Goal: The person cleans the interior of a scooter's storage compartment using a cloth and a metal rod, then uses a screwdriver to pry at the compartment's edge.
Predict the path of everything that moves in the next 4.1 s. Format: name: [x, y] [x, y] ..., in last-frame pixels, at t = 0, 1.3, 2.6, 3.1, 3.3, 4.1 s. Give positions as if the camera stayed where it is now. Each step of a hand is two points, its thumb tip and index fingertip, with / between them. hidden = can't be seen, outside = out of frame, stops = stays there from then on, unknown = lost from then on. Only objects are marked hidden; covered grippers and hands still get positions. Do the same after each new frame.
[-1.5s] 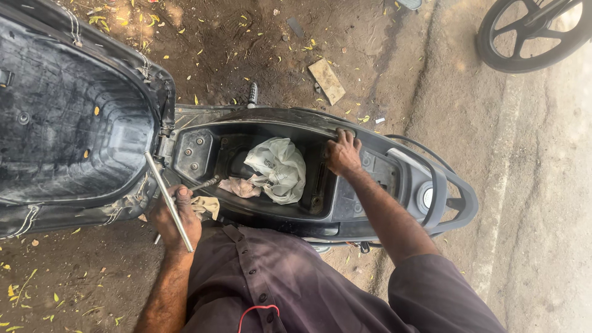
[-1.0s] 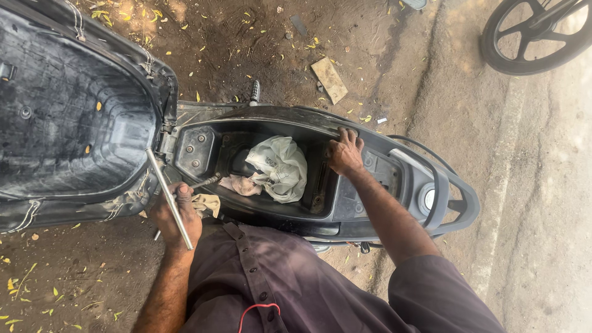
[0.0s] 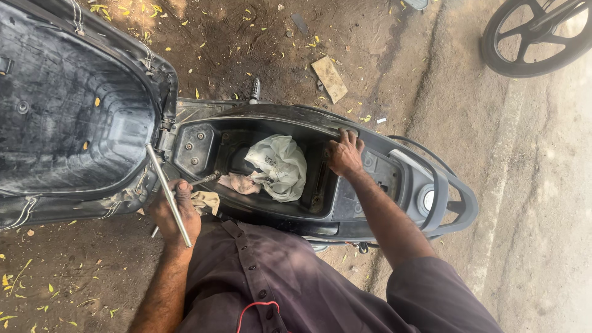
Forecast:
metal T-handle socket wrench: [171, 194] [171, 198] [134, 212] [148, 197] [148, 196] [148, 190]
small beige cloth: [205, 202] [205, 204] [155, 224] [158, 221] [159, 220] [168, 195]
left hand: [184, 183]/[186, 183] [182, 185]/[184, 185] [127, 213]/[138, 212] [134, 214]/[149, 220] [135, 210]/[150, 217] [150, 182]/[161, 185]
right hand: [330, 158]/[328, 148] [332, 161]/[330, 147] [224, 170]/[230, 166] [222, 164]/[222, 157] [222, 170]/[221, 157] [220, 168]/[225, 165]

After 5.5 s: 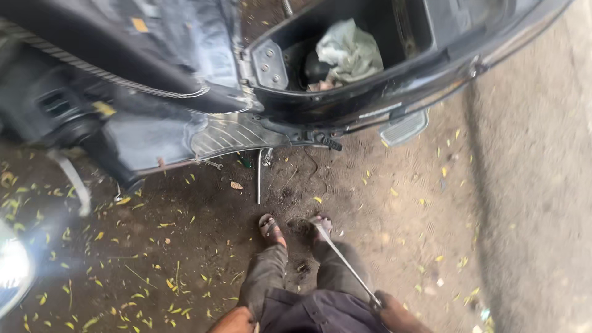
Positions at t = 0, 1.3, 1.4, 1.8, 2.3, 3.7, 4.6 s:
metal T-handle socket wrench: [350, 266] [278, 159] stops
green-handled screwdriver: hidden [227, 178] [246, 181] [275, 136] [327, 123] [312, 130] [314, 113]
left hand: [257, 323]/[257, 315] [271, 190]/[271, 193] [268, 183]/[268, 187] [243, 119]/[239, 119] [242, 114]/[234, 110] [250, 108]/[240, 102] [330, 139]/[328, 134]
right hand: [365, 302]/[366, 295] [282, 186]/[276, 177] [266, 189]/[255, 180] [273, 142]/[273, 138] [329, 127]/[337, 126] [307, 140]/[312, 139] [311, 145]/[315, 140]

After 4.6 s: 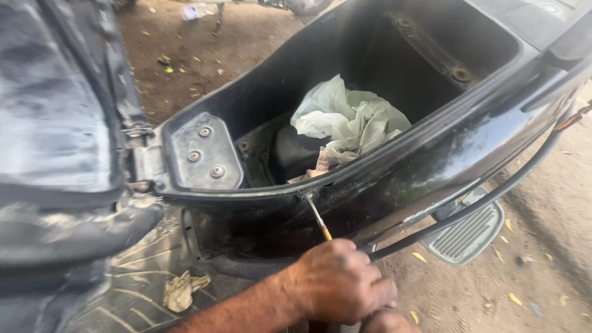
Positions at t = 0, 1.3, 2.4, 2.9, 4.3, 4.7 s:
green-handled screwdriver: [328, 239] [370, 266] [374, 262] [370, 268] [404, 192] [277, 129]
left hand: [386, 297]/[377, 283] [368, 249]/[370, 235] [303, 190]/[303, 176] [304, 193]/[309, 190] [166, 251]/[155, 243] [186, 244]/[162, 239]
right hand: [345, 332]/[350, 311] [403, 325]/[406, 298] [407, 308]/[418, 287] [393, 307]/[406, 291] [475, 204]/[519, 196] [308, 101]/[322, 69]

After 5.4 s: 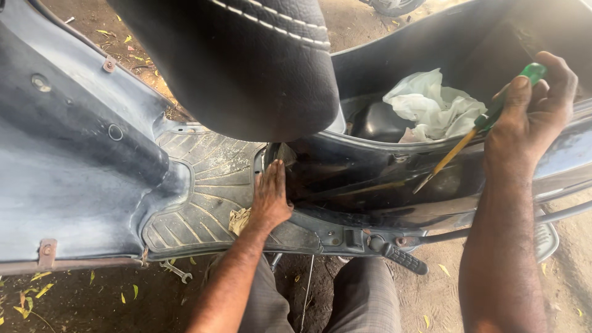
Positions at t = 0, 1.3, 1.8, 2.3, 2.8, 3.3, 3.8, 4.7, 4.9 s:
green-handled screwdriver: [475, 131] [457, 136] [452, 130] [433, 150] [462, 140] [412, 148] [439, 162] [365, 27] [363, 42]
left hand: [291, 204]/[280, 161] [298, 79]/[299, 76] [298, 126]/[297, 125] [264, 123]/[259, 122] [246, 186]/[240, 188] [408, 106]/[403, 95] [332, 56]/[323, 54] [370, 69]/[368, 74] [373, 70]/[370, 75]
right hand: [522, 86]/[538, 67] [463, 78]/[484, 49] [458, 71]/[476, 45] [431, 98]/[463, 102] [462, 89]/[479, 87] [417, 105]/[443, 91] [426, 120]/[434, 108] [355, 13]/[355, 0] [353, 29]/[353, 19]

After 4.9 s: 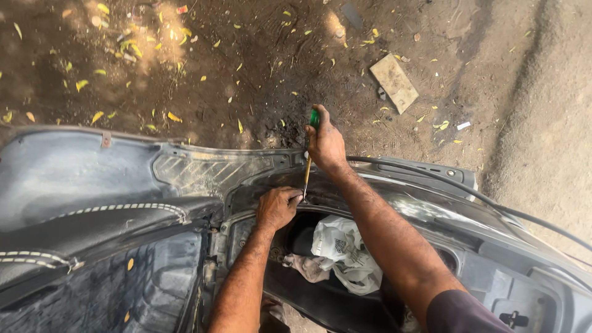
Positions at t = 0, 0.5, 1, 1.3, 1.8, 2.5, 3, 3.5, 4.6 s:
left hand: [301, 197]/[301, 193] [302, 199]/[302, 194] [304, 199]/[303, 195] [301, 196]/[300, 193] [298, 194]/[297, 179] [300, 188]/[296, 173] [300, 187]/[294, 173] stops
right hand: [309, 129]/[318, 108] [305, 129]/[321, 107] [306, 128]/[318, 108] [317, 122]/[318, 111] [305, 104]/[306, 118] [298, 102]/[303, 120] [318, 104]/[313, 110] [313, 97]/[305, 112] [312, 100]/[311, 114]

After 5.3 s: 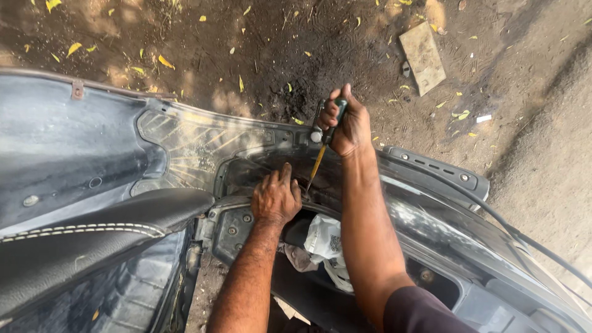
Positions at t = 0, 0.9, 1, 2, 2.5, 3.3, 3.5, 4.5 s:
green-handled screwdriver: [325, 145] [321, 148] [319, 146] [312, 134] [317, 150] [471, 290] [471, 290] [459, 284]
left hand: [293, 182]/[285, 164] [290, 182]/[282, 164] [288, 183]/[281, 165] [293, 189]/[291, 183] [289, 191]/[290, 190] [293, 186]/[287, 182] [296, 182]/[278, 178] [250, 314]/[245, 303]
right hand: [349, 84]/[334, 96] [350, 89]/[335, 95] [350, 90]/[340, 97] [333, 97]/[322, 92] [317, 122]/[307, 127] [489, 282]/[475, 269] [488, 281]/[473, 266] [466, 271]/[457, 265]

